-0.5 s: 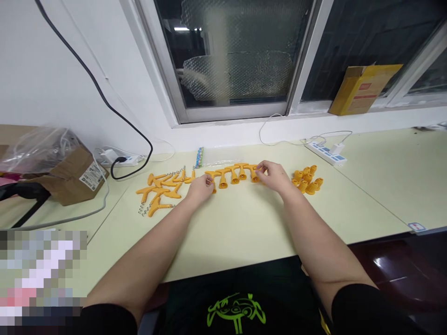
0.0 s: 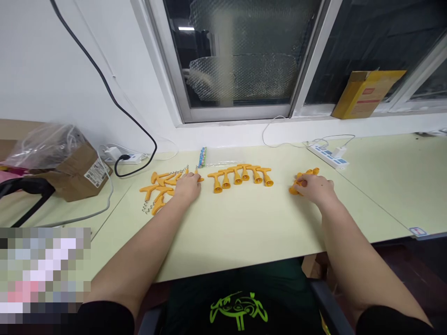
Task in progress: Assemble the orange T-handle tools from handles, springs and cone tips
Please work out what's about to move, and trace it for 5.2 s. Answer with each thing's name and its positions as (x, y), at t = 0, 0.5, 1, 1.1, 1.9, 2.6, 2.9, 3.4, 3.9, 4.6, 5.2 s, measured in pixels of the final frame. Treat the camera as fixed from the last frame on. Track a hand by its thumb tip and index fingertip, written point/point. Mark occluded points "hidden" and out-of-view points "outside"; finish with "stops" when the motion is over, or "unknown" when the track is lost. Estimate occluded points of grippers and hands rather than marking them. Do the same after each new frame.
orange handle with metal spiral: (197, 178) (192, 176) (198, 177) (199, 180) (213, 186) (209, 184) (211, 185) (215, 188) (221, 191) (247, 178) (274, 175)
orange cone tip: (294, 189) (283, 192) (249, 173) (247, 173) (237, 187) (234, 188) (235, 190) (235, 200) (238, 208) (249, 190) hidden
left hand: (197, 183)/(200, 178) (193, 177)/(197, 175) (196, 170)/(201, 174) (198, 171)/(203, 177) (229, 189)/(217, 185) (227, 185)/(214, 183) (229, 188)/(215, 185) (232, 190)/(220, 189) (234, 190)/(227, 192) (210, 177)/(211, 174) (186, 193)/(185, 184)
right hand: (297, 185)/(299, 183) (285, 191)/(287, 188) (249, 177)/(246, 170) (246, 177)/(244, 170) (234, 190)/(237, 184) (233, 194)/(236, 185) (236, 180)/(237, 189) (232, 191)/(234, 192) (230, 205)/(231, 197) (247, 180)/(246, 180) (274, 182)/(275, 175)

